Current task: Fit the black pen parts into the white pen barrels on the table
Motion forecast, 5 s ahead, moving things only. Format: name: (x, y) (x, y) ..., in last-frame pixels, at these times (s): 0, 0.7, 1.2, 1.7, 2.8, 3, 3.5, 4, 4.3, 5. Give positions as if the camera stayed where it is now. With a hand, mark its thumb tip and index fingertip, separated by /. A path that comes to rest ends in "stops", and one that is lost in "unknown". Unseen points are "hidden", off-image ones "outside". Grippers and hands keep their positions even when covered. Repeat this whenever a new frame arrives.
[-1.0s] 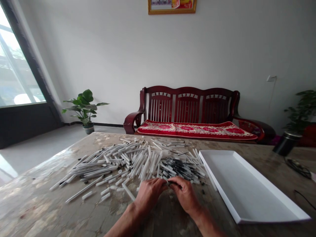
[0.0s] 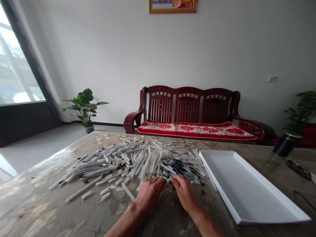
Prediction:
white pen barrel with black tip: (167, 182) (159, 175) (150, 171) (156, 175) (160, 176) (160, 176) (164, 178) (151, 171) (154, 171) (168, 176)
left hand: (165, 184)/(165, 185) (158, 178)/(161, 179) (143, 161)/(142, 161) (150, 165)/(148, 163) (157, 168)/(156, 169) (156, 167)/(154, 169) (160, 170)/(161, 169) (149, 163)/(148, 166) (148, 163)/(147, 165) (163, 180)/(166, 178)
right hand: (172, 178)/(170, 184) (176, 176)/(172, 173) (171, 180)/(166, 176) (164, 184)/(161, 193) (165, 182)/(164, 191) (165, 182)/(163, 186) (166, 180)/(165, 190) (166, 183)/(163, 185) (161, 186)/(158, 176) (177, 172)/(174, 171)

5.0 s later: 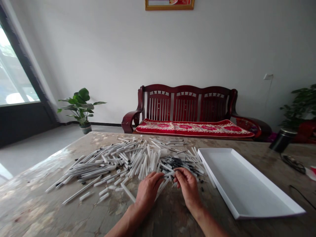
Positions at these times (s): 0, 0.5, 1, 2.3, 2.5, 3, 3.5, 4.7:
white pen barrel with black tip: (167, 174) (161, 169) hidden hidden hidden hidden hidden hidden
pile of white pen barrels: (116, 165) (116, 165) (118, 165) (113, 163) (114, 162) (122, 161) (123, 162) (123, 164)
left hand: (162, 178)/(166, 177) (154, 173)/(157, 172) (166, 191)/(163, 171) (128, 187)/(134, 171) (125, 176)/(132, 165) (93, 162)/(89, 158) (92, 158)/(90, 156) (109, 216)/(108, 184)
right hand: (176, 170)/(174, 170) (189, 163)/(188, 169) (186, 169)/(184, 163) (189, 170)/(185, 165) (188, 170)/(184, 166) (186, 172)/(182, 169) (186, 173)/(182, 171) (158, 177)/(154, 165)

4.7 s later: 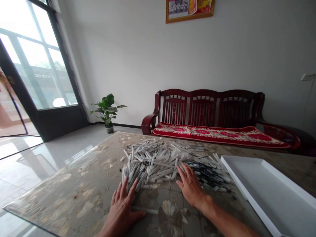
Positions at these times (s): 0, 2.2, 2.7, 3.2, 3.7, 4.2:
white pen barrel with black tip: hidden (141, 177) (143, 183) (150, 198) (156, 196) (184, 176)
left hand: (137, 209)/(136, 179) (158, 182)/(161, 183) (168, 178)/(170, 178) (160, 168)/(158, 163) (154, 197)/(155, 199) (179, 168)/(176, 167)
right hand: (181, 180)/(177, 168) (184, 191)/(173, 183) (192, 188)/(185, 184) (192, 196)/(181, 187) (190, 198)/(179, 193) (195, 182)/(190, 183)

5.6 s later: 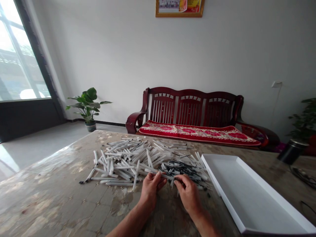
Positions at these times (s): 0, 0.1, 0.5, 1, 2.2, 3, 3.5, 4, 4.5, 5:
white pen barrel with black tip: (163, 175) (164, 176) (164, 175) (162, 175) (161, 174) (164, 176) (164, 177) (164, 181) (162, 182) (162, 183)
left hand: (163, 171)/(159, 174) (163, 171)/(159, 174) (162, 171)/(159, 174) (161, 171)/(158, 175) (159, 169)/(156, 174) (166, 173)/(164, 174) (156, 167)/(157, 171) (160, 168)/(163, 172) (155, 168)/(158, 174) (159, 168)/(160, 175)
right hand: (176, 180)/(173, 179) (177, 178)/(174, 179) (178, 176)/(174, 176) (176, 178)/(172, 178) (176, 177)/(174, 179) (175, 178)/(172, 183) (174, 179)/(171, 182) (169, 184)/(167, 197) (170, 190)/(165, 191) (164, 187)/(164, 198)

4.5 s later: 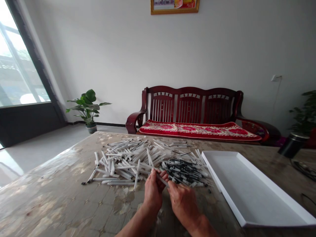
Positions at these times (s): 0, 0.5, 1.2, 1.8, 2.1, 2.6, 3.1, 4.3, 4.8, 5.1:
white pen barrel with black tip: (162, 180) (163, 181) (171, 174) hidden hidden hidden hidden hidden hidden hidden
pile of black pen parts: (183, 172) (183, 172) (183, 172) (183, 172) (178, 170) (178, 171) (185, 171) (177, 170) (175, 169) (174, 168)
left hand: (156, 166)/(159, 173) (160, 166)/(161, 173) (165, 168)/(163, 164) (148, 160)/(145, 157) (147, 163)/(149, 158) (168, 185)/(175, 177) (174, 180)/(183, 166) (149, 171)/(155, 159) (163, 178)/(163, 166) (158, 173)/(159, 164)
right hand: (171, 188)/(166, 188) (165, 185)/(166, 196) (176, 182)/(171, 183) (185, 179)/(183, 164) (190, 178)/(188, 160) (192, 172)/(189, 168) (192, 171)/(190, 167) (201, 177)/(189, 165) (192, 177)/(187, 163) (191, 172)/(187, 171)

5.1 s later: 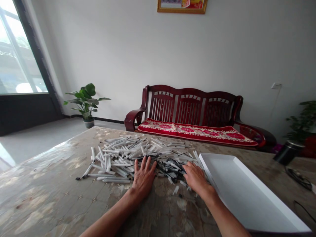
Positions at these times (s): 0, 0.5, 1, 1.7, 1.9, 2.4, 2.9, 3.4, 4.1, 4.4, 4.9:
white pen barrel with black tip: (87, 172) (87, 172) (87, 166) (98, 162) (101, 161) (148, 164) (161, 173) stops
pile of black pen parts: (170, 169) (162, 166) (170, 167) stops
left hand: (154, 172)/(156, 163) (149, 180)/(154, 167) (91, 167)/(89, 164) unknown
right hand: (187, 173)/(184, 171) (171, 160)/(169, 156) (172, 185)/(166, 181) (172, 184)/(164, 183) (172, 183)/(165, 182) (171, 178)/(167, 178) (173, 175)/(172, 185) (172, 176)/(169, 175) (173, 174)/(171, 178) stops

